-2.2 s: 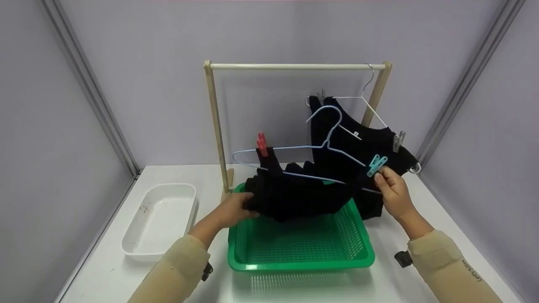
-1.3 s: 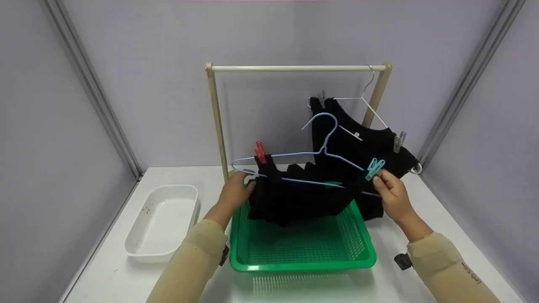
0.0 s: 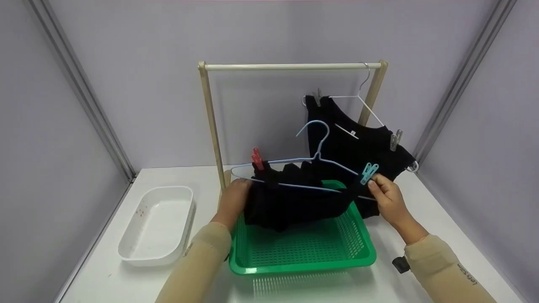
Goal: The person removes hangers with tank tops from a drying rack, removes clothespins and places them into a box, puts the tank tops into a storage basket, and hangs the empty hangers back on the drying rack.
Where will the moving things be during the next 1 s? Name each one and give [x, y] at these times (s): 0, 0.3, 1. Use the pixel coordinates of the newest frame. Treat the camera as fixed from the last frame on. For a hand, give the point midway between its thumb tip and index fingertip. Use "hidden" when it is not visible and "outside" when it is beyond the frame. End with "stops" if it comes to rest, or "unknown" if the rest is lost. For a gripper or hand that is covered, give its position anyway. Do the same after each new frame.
light blue wire hanger: [312, 169] [314, 167] [322, 162]
red clothespin: [258, 158] [258, 156] [265, 147]
left hand: [247, 185] [246, 181] [248, 159]

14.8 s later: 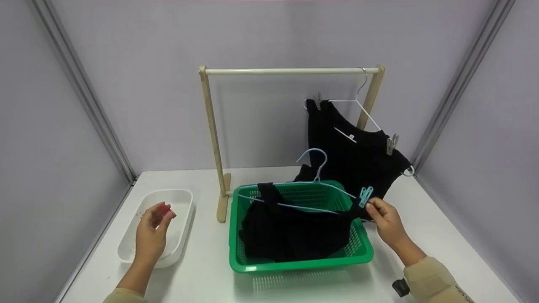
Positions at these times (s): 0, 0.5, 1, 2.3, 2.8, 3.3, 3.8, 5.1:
red clothespin: [167, 210] [156, 219] [157, 223] hidden hidden hidden hidden hidden
left hand: [167, 208] [162, 216] [163, 222] [164, 240] [165, 240] [166, 238] [168, 230] [196, 182]

